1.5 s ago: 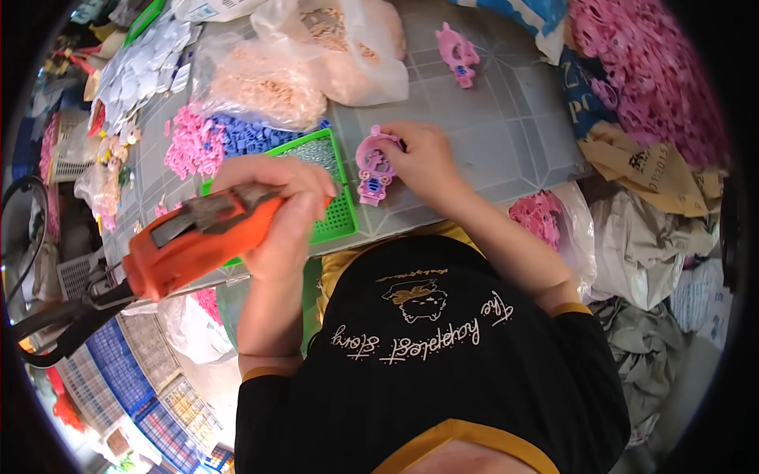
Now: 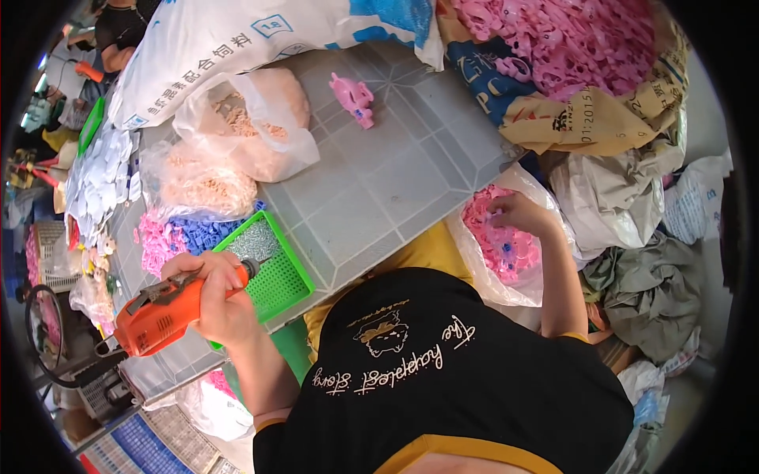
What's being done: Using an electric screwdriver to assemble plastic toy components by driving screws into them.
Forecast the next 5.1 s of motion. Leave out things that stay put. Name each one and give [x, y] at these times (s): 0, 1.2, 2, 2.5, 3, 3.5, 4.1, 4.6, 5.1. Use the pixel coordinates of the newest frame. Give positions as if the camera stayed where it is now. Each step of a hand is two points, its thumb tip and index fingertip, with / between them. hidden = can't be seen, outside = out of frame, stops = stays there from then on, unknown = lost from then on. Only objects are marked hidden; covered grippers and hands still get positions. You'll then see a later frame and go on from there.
orange electric screwdriver: [176, 306] [174, 323] [178, 346] [206, 297] [228, 280] [168, 327] [206, 391] stops
pink ring-shaped plastic toy: [352, 98] [373, 108] [313, 222] [312, 222] [314, 220] [314, 222] [331, 217] [348, 207] [374, 164]
left hand: [214, 271]/[190, 253] [211, 288]/[192, 284] [213, 298]/[189, 297] [268, 252]/[246, 242] [286, 247]/[267, 238] [206, 285]/[182, 281] [231, 255]/[244, 215] [328, 198]/[322, 178] [328, 172]/[327, 167]
right hand: [497, 226]/[491, 219] [378, 86]/[384, 79] [318, 197]/[319, 184] [313, 199]/[316, 188] [314, 199]/[316, 191] [314, 198]/[315, 188] [319, 204]/[310, 196] [349, 182]/[338, 150] [397, 171]/[384, 161]

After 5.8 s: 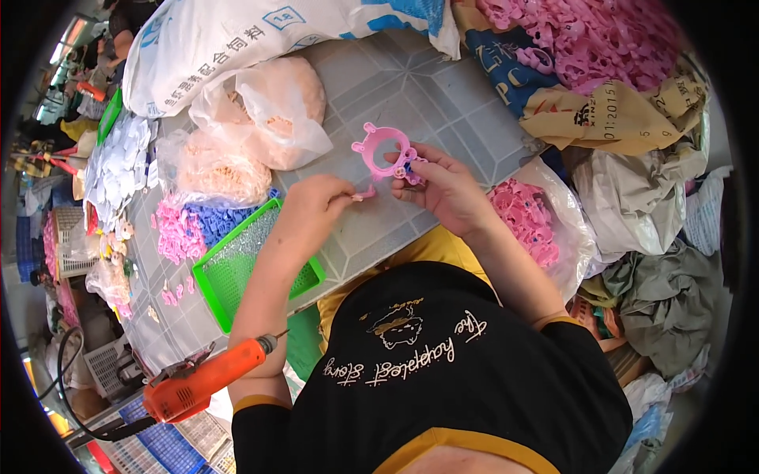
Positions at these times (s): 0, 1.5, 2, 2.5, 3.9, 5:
orange electric screwdriver: [205, 379] [205, 379] [205, 379] [205, 379] [205, 379] [158, 356]
pink ring-shaped plastic toy: [390, 155] [370, 199] [375, 176] [390, 177] [378, 194] [344, 202]
small pink plastic piece: [364, 194] [346, 219] [346, 219] hidden hidden hidden
left hand: [347, 201]/[347, 191] [355, 189]/[365, 176] [327, 159]/[326, 143] [359, 194]/[350, 193] [370, 221]/[373, 197] [202, 369]/[170, 323]
right hand: [417, 159]/[398, 146] [376, 197]/[353, 188] [395, 176]/[380, 161] [415, 174]/[402, 156] [398, 225]/[384, 212] [373, 202]/[376, 187]

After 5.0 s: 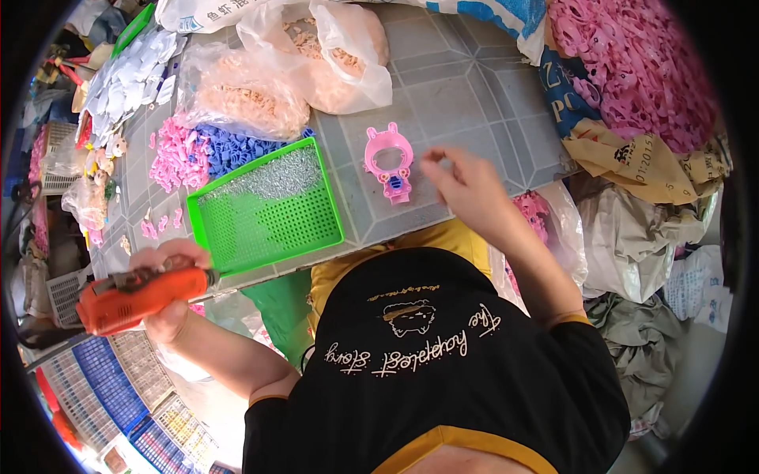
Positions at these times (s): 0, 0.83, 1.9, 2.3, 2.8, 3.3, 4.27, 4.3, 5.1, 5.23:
orange electric screwdriver: [145, 294] [169, 272] [265, 236] [297, 204] [306, 182] [271, 275] [381, 247] [380, 245] stops
pink ring-shaped plastic toy: [389, 162] [379, 168] [369, 173] [369, 170] [376, 158] [430, 155] hidden hidden hidden hidden
left hand: [185, 317]/[155, 251] [230, 242]/[209, 223] [330, 228]/[320, 191] [365, 195]/[354, 178] [381, 182]/[372, 161] [291, 275]/[284, 233] [281, 246]/[270, 219] [280, 246]/[270, 220] [279, 231]/[270, 212] [281, 234]/[274, 211]
right hand: [423, 170]/[425, 157] [387, 144]/[388, 132] [377, 150]/[377, 134] [377, 150]/[376, 133] [373, 150]/[373, 135] [441, 134]/[435, 121] [542, 254]/[543, 251] [539, 255]/[542, 252] [505, 264]/[522, 249] [506, 263]/[522, 248]

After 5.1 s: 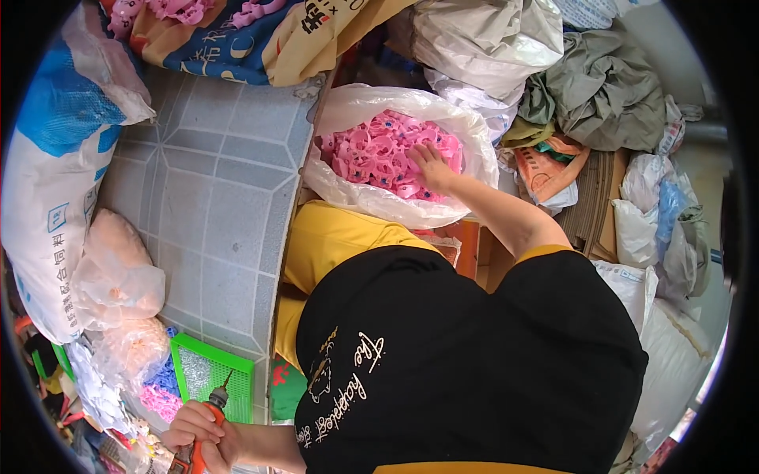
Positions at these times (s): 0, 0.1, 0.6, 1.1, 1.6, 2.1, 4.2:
orange electric screwdriver: [198, 440] [199, 441] [206, 445] [210, 452] [216, 461] [200, 465] [218, 411]
white plastic bag of pink toys: [397, 155] [397, 155] [397, 155] [397, 155] [387, 139] [389, 137] [355, 177]
left hand: [203, 437]/[190, 436] [204, 438]/[189, 436] [210, 445]/[193, 441] [215, 449]/[198, 448] [225, 453]/[208, 453] [211, 444]/[192, 441] [179, 392]/[163, 410]
right hand: [412, 175]/[409, 147] [411, 173]/[408, 146] [365, 182]/[357, 146] [374, 96]/[364, 109] [377, 36]/[361, 40] [340, 214]/[324, 192] unknown

